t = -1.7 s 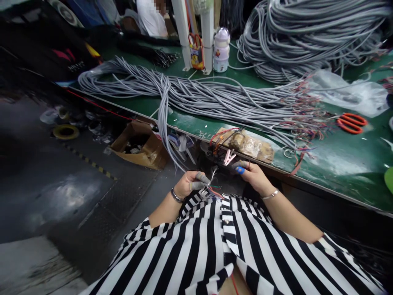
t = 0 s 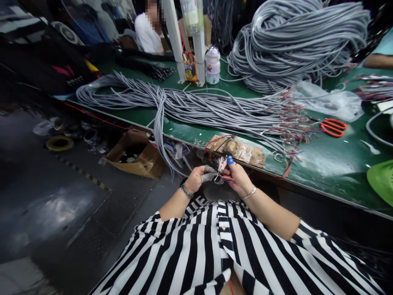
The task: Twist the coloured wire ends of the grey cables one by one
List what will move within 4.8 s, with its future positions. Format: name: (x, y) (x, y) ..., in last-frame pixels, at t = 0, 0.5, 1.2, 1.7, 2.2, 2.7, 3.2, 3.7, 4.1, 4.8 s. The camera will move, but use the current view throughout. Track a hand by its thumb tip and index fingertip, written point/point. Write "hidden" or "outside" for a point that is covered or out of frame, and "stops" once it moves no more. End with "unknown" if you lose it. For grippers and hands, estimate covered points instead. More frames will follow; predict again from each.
grey cable with coloured wire ends: (213, 174) (214, 178) (207, 194) (204, 195) (213, 172) (215, 173) (206, 193) (209, 189) (209, 182) (208, 191)
left hand: (216, 177)/(215, 174) (217, 179)/(217, 178) (209, 197)/(209, 195) (205, 195)/(207, 194) (214, 175)/(214, 171) (217, 175)/(216, 173) (208, 193)/(208, 191) (207, 190)/(210, 186) (206, 185)/(206, 180) (208, 192)/(210, 194)
right hand: (229, 155)/(229, 168) (228, 155)/(228, 168) (220, 182)/(223, 191) (229, 168)/(234, 176) (226, 160)/(226, 168) (229, 156)/(222, 167) (230, 164)/(225, 175) (219, 189)/(223, 188) (221, 189)/(223, 191) (218, 192)/(213, 182)

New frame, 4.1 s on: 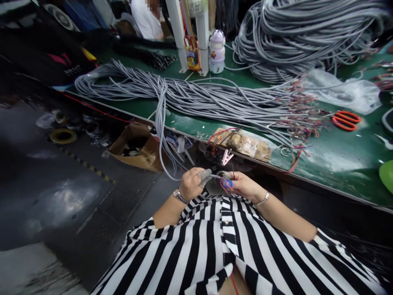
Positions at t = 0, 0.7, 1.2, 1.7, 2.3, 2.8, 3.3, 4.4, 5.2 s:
grey cable with coloured wire ends: (212, 176) (212, 185) (214, 179) (217, 167) (218, 168) (216, 174) (204, 183) (196, 167) hidden
left hand: (209, 179)/(209, 174) (212, 187)/(213, 188) (213, 181)/(214, 179) (217, 169)/(217, 168) (217, 170)/(217, 169) (215, 177)/(215, 177) (204, 184)/(205, 184) (202, 167)/(205, 164) (218, 117)/(216, 115)
right hand: (225, 183)/(226, 185) (221, 187)/(216, 176) (237, 157)/(235, 168) (232, 152)/(225, 161) (231, 151)/(223, 160) (235, 151)/(226, 162) (233, 162)/(231, 176) unknown

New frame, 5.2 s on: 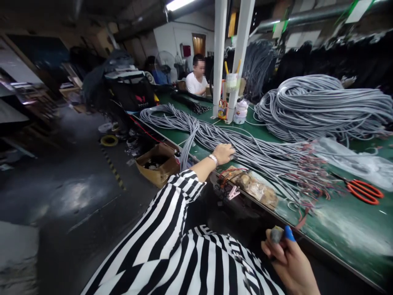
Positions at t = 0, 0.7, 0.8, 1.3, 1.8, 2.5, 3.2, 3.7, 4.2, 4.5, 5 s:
grey cable with coloured wire ends: (233, 156) (223, 209) (214, 202) (219, 208) (218, 208) (214, 214) (211, 202) (197, 189) (201, 206) (211, 224) (214, 202)
left hand: (233, 157)/(232, 155) (218, 214)/(225, 211) (209, 206)/(215, 206) (214, 211)/(215, 215) (217, 213)/(218, 213) (214, 216)/(215, 214) (212, 204)/(211, 202) (198, 190)/(201, 197) (201, 206)/(204, 210) (210, 227)/(211, 229) (216, 204)/(218, 203)
right hand: (288, 227)/(278, 248) (278, 194)/(264, 194) (286, 189)/(275, 188) (240, 219)/(237, 206) (227, 210)/(225, 208) (225, 202)/(222, 204) (214, 214)/(214, 216) (209, 207)/(204, 202) (210, 207)/(207, 206) (219, 215)/(223, 224) (241, 195)/(239, 207)

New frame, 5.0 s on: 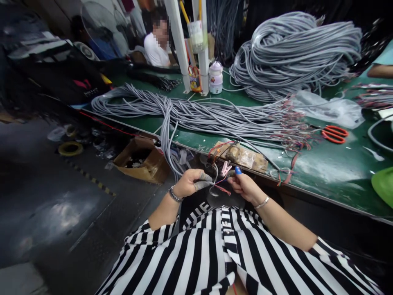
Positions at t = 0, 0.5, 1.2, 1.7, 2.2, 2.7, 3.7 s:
grey cable with coloured wire ends: (208, 183) (216, 176) (215, 185) (208, 193) (210, 193) (212, 190) (214, 195)
left hand: (210, 186)/(212, 183) (217, 178)/(217, 176) (216, 187)/(217, 186) (209, 195)/(210, 193) (208, 193)/(210, 189) (212, 193)/(212, 192) (214, 197)/(213, 196)
right hand: (233, 168)/(232, 180) (231, 162)/(228, 172) (236, 163)/(230, 172) (233, 179)/(232, 186) (224, 195)/(229, 199) (225, 197)/(224, 200) (230, 174)/(235, 183)

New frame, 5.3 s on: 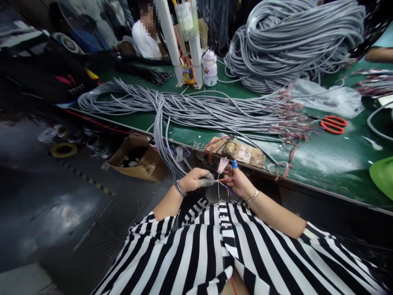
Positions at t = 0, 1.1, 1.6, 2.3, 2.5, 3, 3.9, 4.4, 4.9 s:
grey cable with coloured wire ends: (213, 181) (192, 195) (192, 195) hidden hidden hidden hidden hidden hidden
grey cable with coloured wire ends: (260, 149) (260, 149) (233, 132) (185, 186) (212, 206) (177, 179) (200, 194) (204, 189) (194, 193)
left hand: (214, 184)/(212, 184) (207, 141)/(211, 137) (226, 130)/(228, 128) (178, 182)/(176, 181) (207, 205)/(205, 200) (180, 187)/(187, 188) (204, 196)/(205, 195) (207, 191)/(209, 187) (198, 194)/(201, 193)

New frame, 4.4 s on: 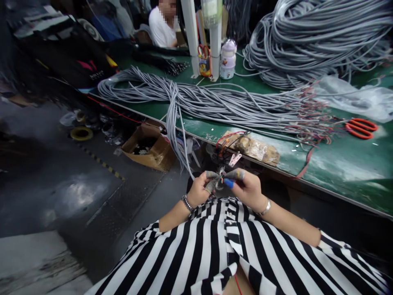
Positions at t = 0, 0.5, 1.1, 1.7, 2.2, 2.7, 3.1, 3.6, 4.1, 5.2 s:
grey cable with coloured wire ends: (216, 179) (206, 182) (209, 192) (206, 181) (213, 190) (224, 169) (226, 168) (227, 171) (216, 186) (212, 175)
left hand: (218, 183)/(219, 179) (209, 185)/(210, 184) (208, 192)/(210, 194) (206, 182)/(210, 183) (212, 191)/(215, 191) (225, 172)/(225, 170) (228, 171)/(227, 169) (228, 174)/(228, 174) (218, 188)/(218, 188) (212, 176)/(212, 173)
right hand: (227, 181)/(225, 180) (225, 187)/(217, 181) (232, 188)/(219, 189) (231, 189)/(220, 183) (237, 179)/(234, 181) (242, 155)/(237, 168) (242, 150)/(237, 162) (244, 151)/(236, 163) (242, 161)/(237, 169) (216, 181)/(219, 184)

